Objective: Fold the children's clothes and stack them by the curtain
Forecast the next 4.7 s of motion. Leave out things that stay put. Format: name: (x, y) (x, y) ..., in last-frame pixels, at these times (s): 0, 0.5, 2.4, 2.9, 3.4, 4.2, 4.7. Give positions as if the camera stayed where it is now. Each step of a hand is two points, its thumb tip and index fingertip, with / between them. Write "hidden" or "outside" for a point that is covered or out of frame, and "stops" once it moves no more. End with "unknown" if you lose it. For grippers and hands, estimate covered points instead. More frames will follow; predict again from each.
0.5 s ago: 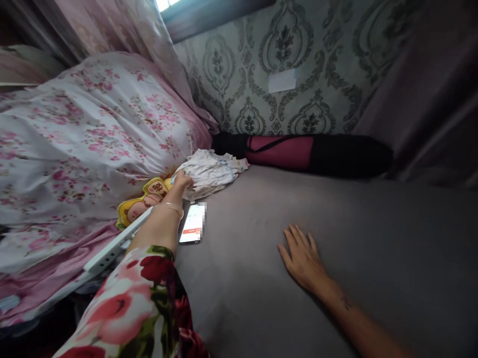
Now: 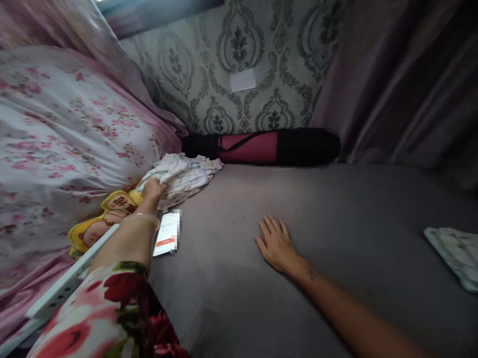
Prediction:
white baby shirt with blue trim: (173, 173) hidden (269, 210) (248, 210) (330, 302) (285, 270) (285, 269)
right hand: (258, 238)/(259, 223) (259, 239)/(261, 224) (366, 183)/(356, 182) (282, 232)/(275, 224) (357, 236)/(333, 227) (348, 220)/(341, 220) (300, 221)/(300, 229)

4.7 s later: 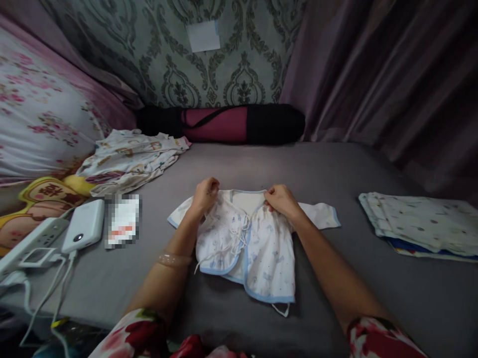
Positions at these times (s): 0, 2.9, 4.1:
white baby shirt with blue trim: (248, 239) (244, 161) (243, 173)
left hand: (216, 187)/(221, 185) (210, 115)/(207, 119) (188, 138)/(195, 136)
right hand: (264, 195)/(264, 203) (288, 121)/(290, 128) (291, 144)/(286, 142)

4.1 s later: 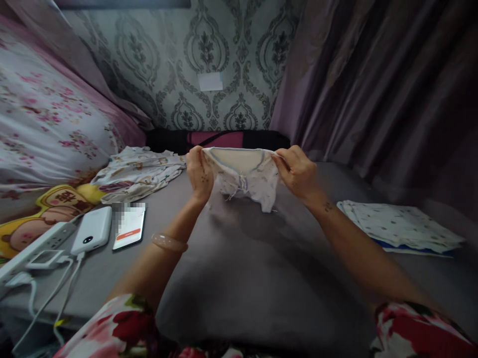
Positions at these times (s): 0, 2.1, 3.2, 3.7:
white baby shirt with blue trim: (243, 179) (245, 209) stops
left hand: (202, 153)/(206, 152) (249, 189)/(249, 184) (245, 194)/(250, 186) (244, 195)/(251, 189)
right hand: (276, 158)/(273, 157) (261, 177)/(265, 186) (296, 188)/(296, 188) (300, 188)/(297, 189)

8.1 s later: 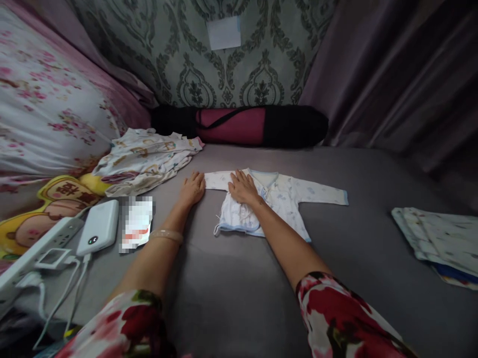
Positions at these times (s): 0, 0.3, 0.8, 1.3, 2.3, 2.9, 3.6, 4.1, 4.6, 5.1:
left hand: (204, 180)/(204, 175) (200, 181)/(198, 176) (257, 219)/(258, 213) (254, 224)/(254, 220) (255, 217)/(256, 218) (262, 229)/(267, 232) (228, 216)/(222, 218) (222, 219)/(219, 215) (264, 221)/(259, 223) (260, 223)/(261, 211)
right hand: (230, 183)/(231, 174) (242, 172)/(240, 167) (265, 217)/(264, 215) (265, 224)/(264, 212) (269, 206)/(270, 204) (262, 203)/(262, 197) (257, 220)/(256, 213) (255, 223)/(254, 213) (262, 182)/(264, 187) (255, 185)/(258, 184)

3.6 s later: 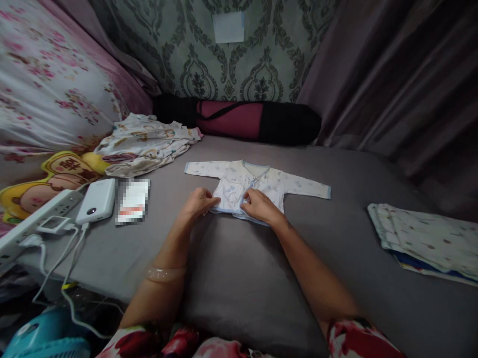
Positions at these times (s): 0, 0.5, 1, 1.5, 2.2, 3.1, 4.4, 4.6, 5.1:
left hand: (218, 200)/(213, 202) (212, 203)/(210, 199) (250, 207)/(246, 208) (247, 209)/(250, 199) (247, 210)/(250, 199) (248, 209)/(251, 200) (241, 205)/(248, 198) (241, 206)/(246, 197) (245, 203)/(249, 197)
right hand: (245, 206)/(244, 199) (242, 208)/(243, 199) (254, 173)/(255, 177) (247, 175)/(249, 175) (255, 167)/(251, 168) (261, 179)/(259, 176) (258, 177)/(252, 178) (255, 176)/(253, 176) (256, 181)/(252, 170)

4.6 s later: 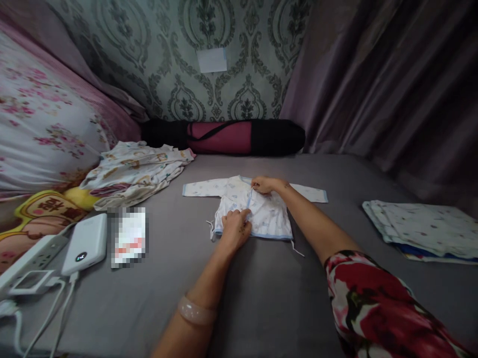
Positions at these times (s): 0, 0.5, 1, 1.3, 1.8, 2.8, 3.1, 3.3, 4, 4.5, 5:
left hand: (247, 223)/(250, 212) (251, 219)/(253, 212) (254, 222)/(255, 210) (258, 223)/(256, 211) (252, 221)/(250, 210) (265, 230)/(259, 213) (265, 230)/(258, 213) (265, 230)/(258, 213) (265, 230)/(258, 213) (265, 230)/(258, 213) (257, 224)/(251, 210)
right hand: (254, 189)/(252, 190) (256, 195)/(251, 184) (281, 211)/(281, 208) (282, 221)/(287, 225) (289, 225)/(292, 225) (260, 201)/(262, 191) (257, 191)/(259, 183) (256, 187)/(258, 179) (277, 180)/(275, 180) (268, 182)/(267, 183) (256, 187)/(261, 179)

